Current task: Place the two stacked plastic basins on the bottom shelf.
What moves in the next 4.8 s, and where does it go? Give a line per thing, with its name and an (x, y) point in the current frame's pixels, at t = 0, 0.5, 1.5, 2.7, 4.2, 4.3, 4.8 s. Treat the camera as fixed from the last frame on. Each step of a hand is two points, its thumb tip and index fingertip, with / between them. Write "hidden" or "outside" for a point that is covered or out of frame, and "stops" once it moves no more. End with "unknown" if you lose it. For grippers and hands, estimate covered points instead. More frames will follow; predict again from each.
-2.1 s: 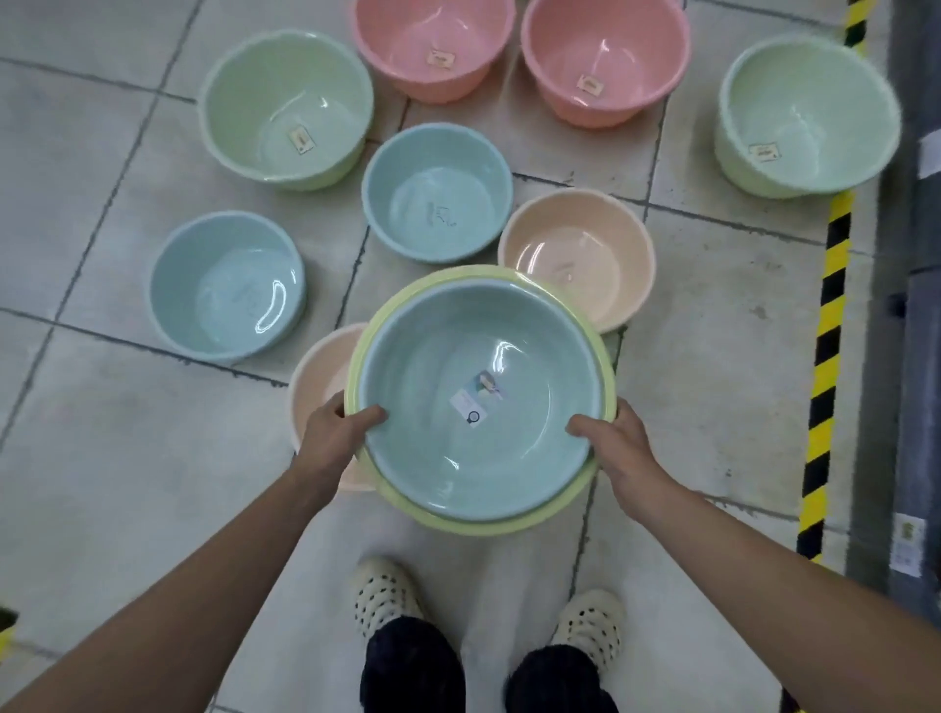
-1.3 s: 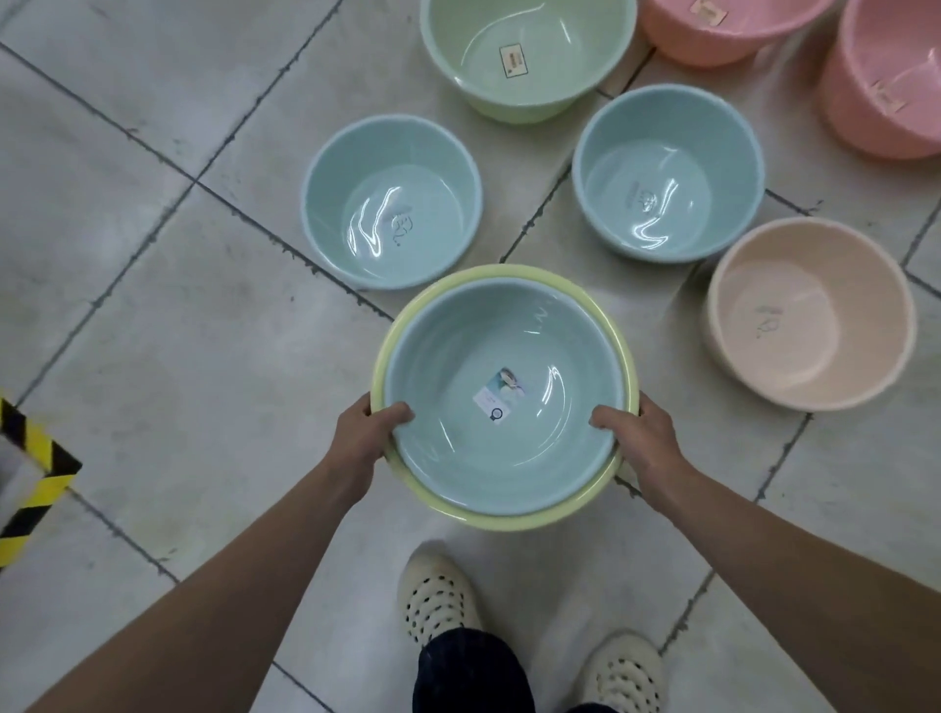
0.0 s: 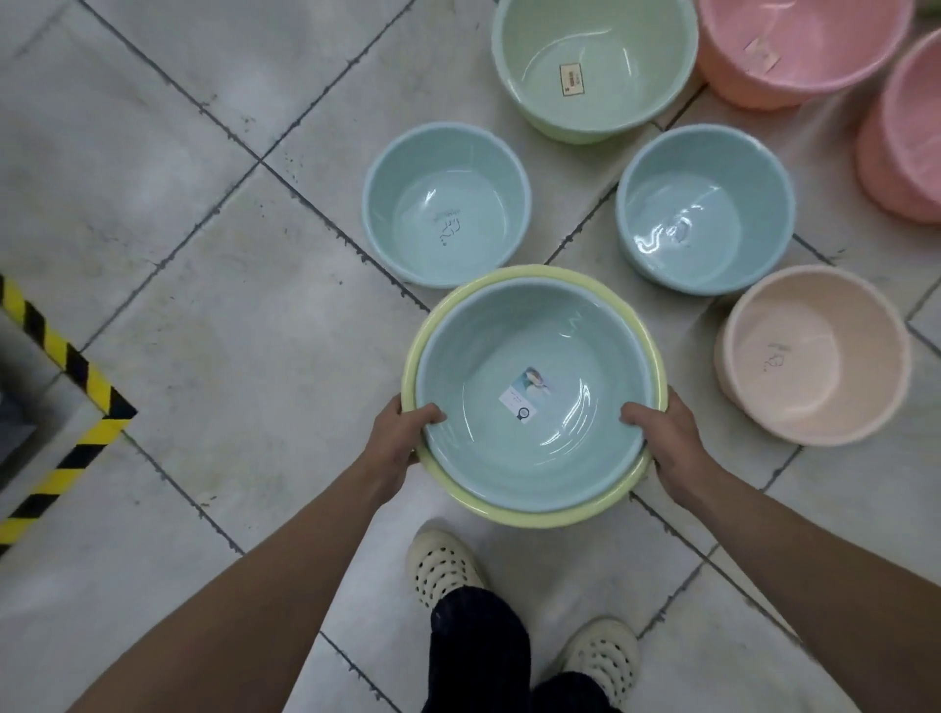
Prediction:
stacked blue and yellow basins: (534, 395) (493, 264) (440, 156) (509, 148) (752, 178) (742, 186) (720, 207)
left hand: (443, 417)/(436, 397) (344, 303)/(343, 280) (359, 179)/(357, 168) (430, 146)/(428, 141) (693, 127)/(689, 130) (685, 136)/(681, 141) (673, 157)/(673, 148)
right hand: (619, 416)/(622, 387) (637, 291)/(622, 265) (511, 171)/(512, 169) (579, 181)/(584, 162) (784, 245)/(797, 237) (770, 253)/(789, 241) (754, 256)/(754, 269)

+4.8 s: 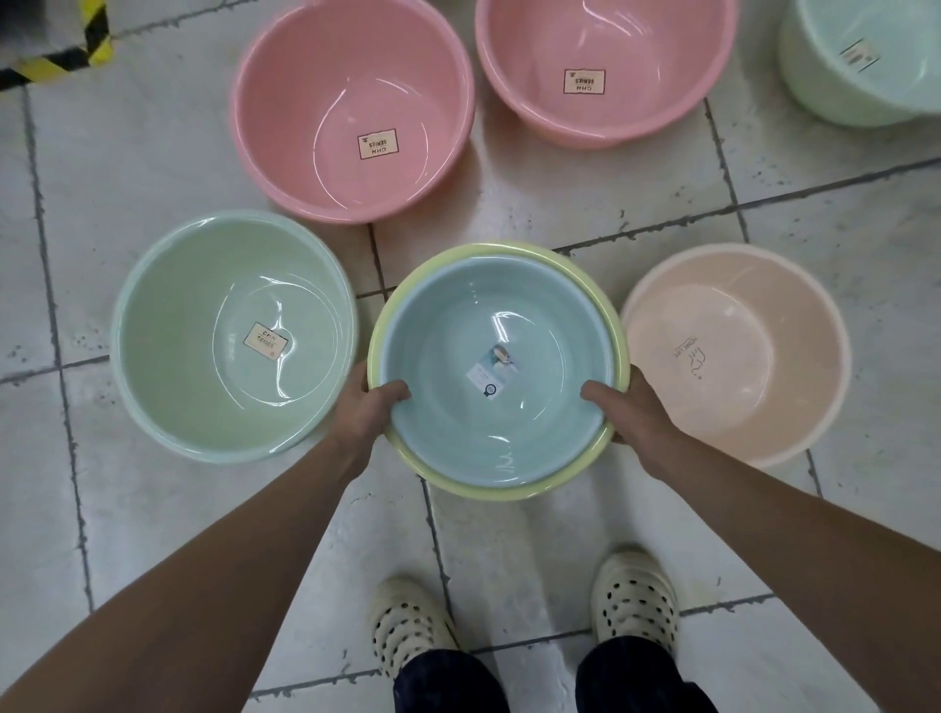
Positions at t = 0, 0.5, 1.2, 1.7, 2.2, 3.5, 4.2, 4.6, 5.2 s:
stacked blue and yellow basins: (498, 370) (496, 391) (650, 351) (849, 353) (775, 362) (576, 361) outside (84, 345) (187, 351)
left hand: (409, 391)/(401, 362) (401, 422)/(402, 382) (502, 384)/(495, 338) (723, 352)/(706, 308) (686, 360)/(668, 326) (432, 383)/(424, 348) outside outside/(11, 405) (101, 415)/(106, 397)
right hand: (580, 390)/(589, 370) (587, 425)/(580, 392) (790, 390)/(794, 357) outside/(934, 396) (863, 424)/(854, 403) (715, 373)/(721, 320) (132, 308)/(136, 243) (151, 296)/(182, 259) (273, 323)/(259, 292)

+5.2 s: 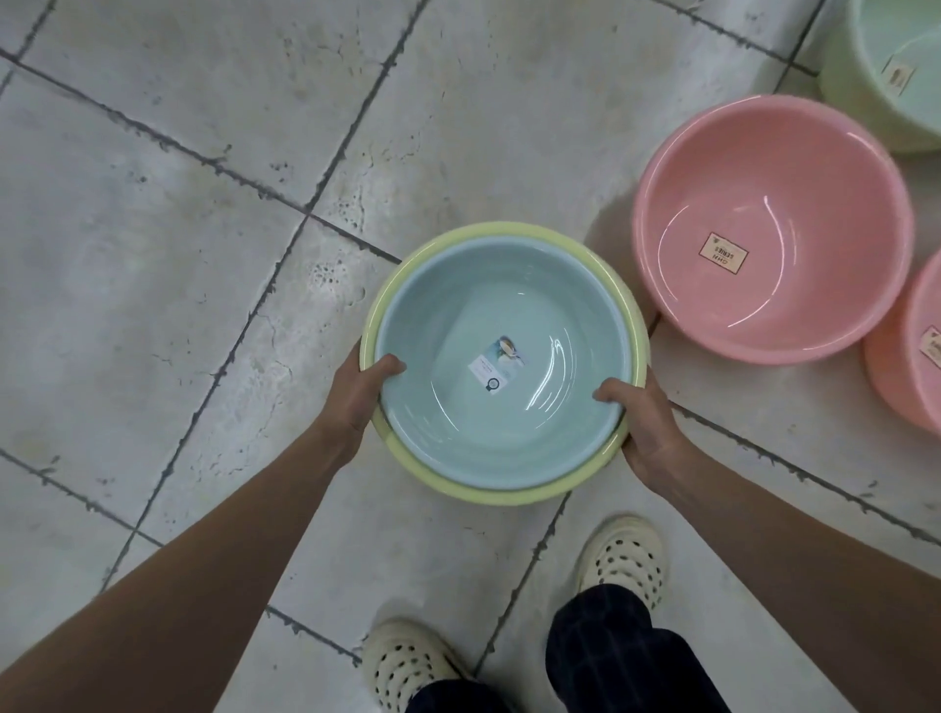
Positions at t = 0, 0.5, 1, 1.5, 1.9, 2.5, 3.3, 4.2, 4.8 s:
stacked blue and yellow basins: (504, 363) (510, 373) (529, 377) (528, 379) (536, 341) outside (923, 135) (818, 214) (845, 198)
left hand: (403, 367)/(402, 340) (409, 372)/(409, 351) (428, 369)/(416, 343) (434, 385)/(417, 356) (408, 340)/(361, 296) outside (854, 38)/(781, 25) (762, 154)/(706, 119) (776, 134)/(720, 98)
right hand: (594, 400)/(597, 358) (608, 395)/(606, 391) (618, 403)/(622, 378) (616, 403)/(649, 363) (654, 373)/(678, 322) outside outside (887, 279)/(912, 265) (935, 266)/outside

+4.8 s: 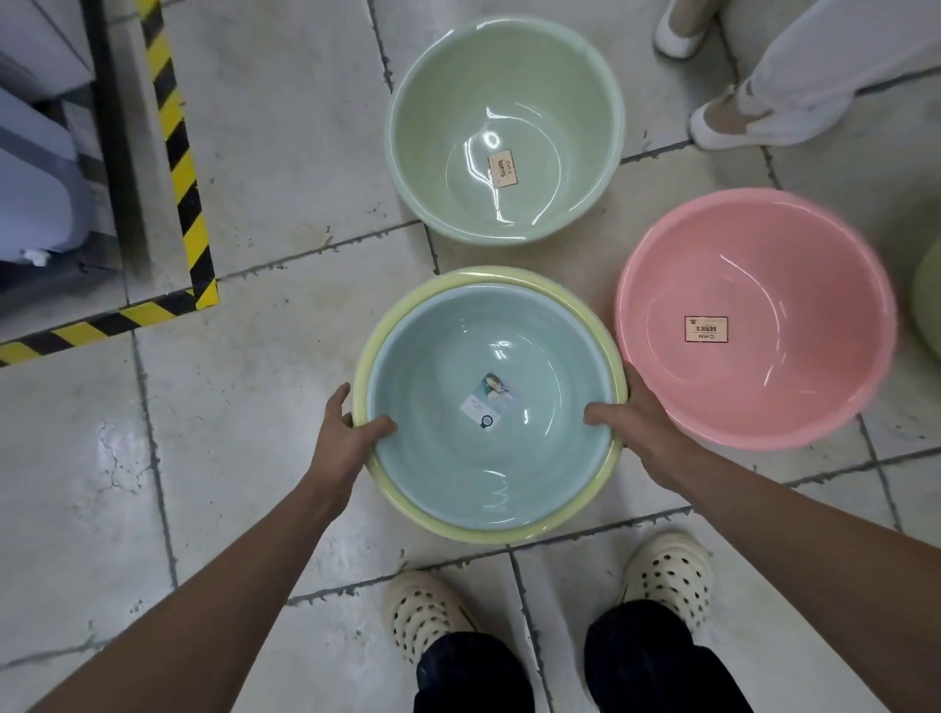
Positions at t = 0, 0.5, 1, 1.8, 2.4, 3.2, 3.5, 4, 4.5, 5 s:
stacked blue and yellow basins: (490, 404) (583, 341) (600, 5) outside (500, 83) (504, 69) outside (835, 124) (899, 307) (809, 342)
left hand: (396, 427)/(358, 384) (427, 358)/(362, 296) (363, 35)/(280, 30) outside (415, 74)/(391, 67) (408, 41)/(381, 38) outside outside (833, 204)/(780, 143) (749, 263)/(732, 223)
right hand: (582, 419)/(590, 363) (756, 371)/(756, 298) outside (590, 14)/outside (579, 104)/(593, 73) (591, 74)/(631, 81) (700, 36)/(722, 27) outside outside (853, 436)/(903, 425)

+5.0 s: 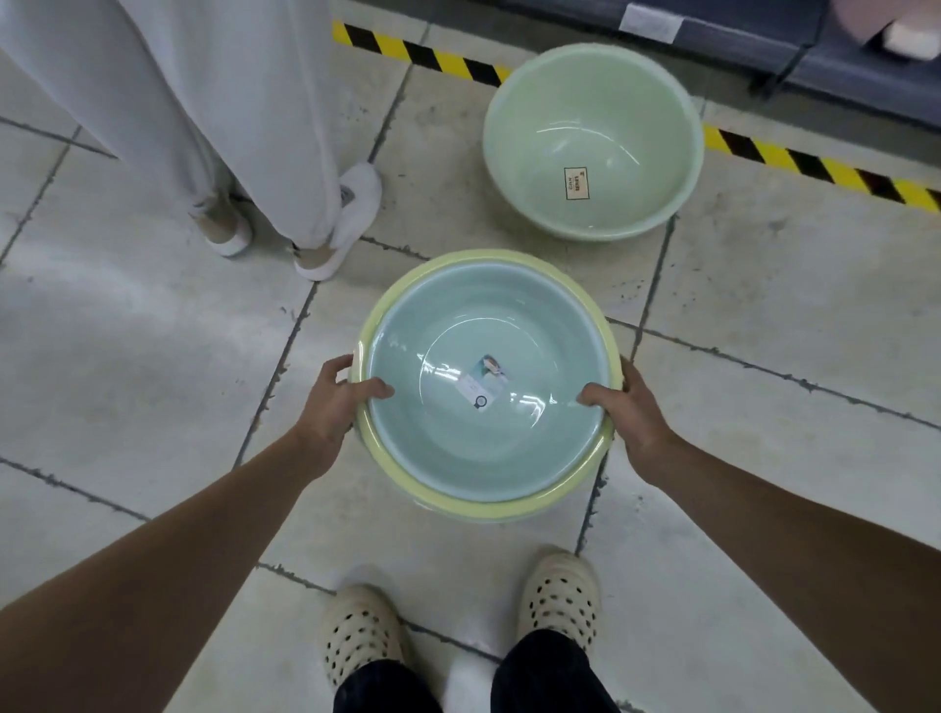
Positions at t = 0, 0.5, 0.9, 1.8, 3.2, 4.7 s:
stacked blue and yellow basins: (488, 382) (502, 404) (519, 402) (768, 18) (626, 117) outside
large green basin: (593, 141) (593, 141) (593, 141) (593, 141) (593, 141) (649, 178)
left hand: (392, 397)/(366, 359) (425, 401)/(374, 356) (430, 398)/(396, 353) outside (553, 106)/(518, 108) outside
right hand: (579, 400)/(589, 364) (584, 419)/(607, 383) (614, 427)/(615, 394) outside/(931, 28) (703, 118)/(703, 105) outside

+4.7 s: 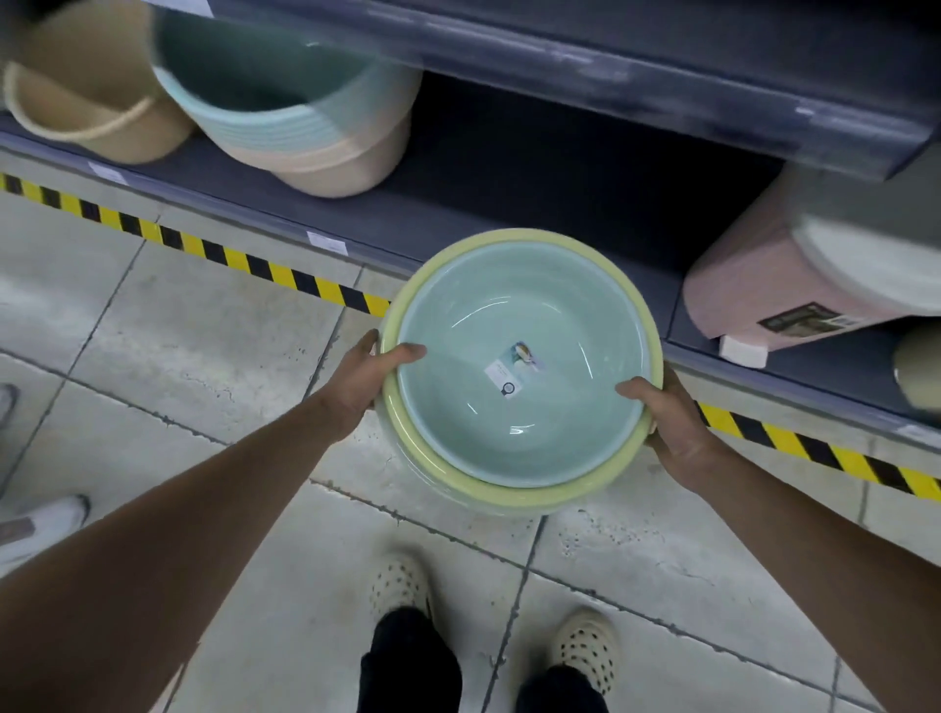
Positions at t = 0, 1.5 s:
stacked blue and yellow basins: (520, 368) (561, 190)
large green basin: (493, 507) (537, 255)
left hand: (424, 349)/(393, 331) (502, 135)/(481, 157)
right hand: (616, 387)/(621, 353) (641, 172)/(661, 189)

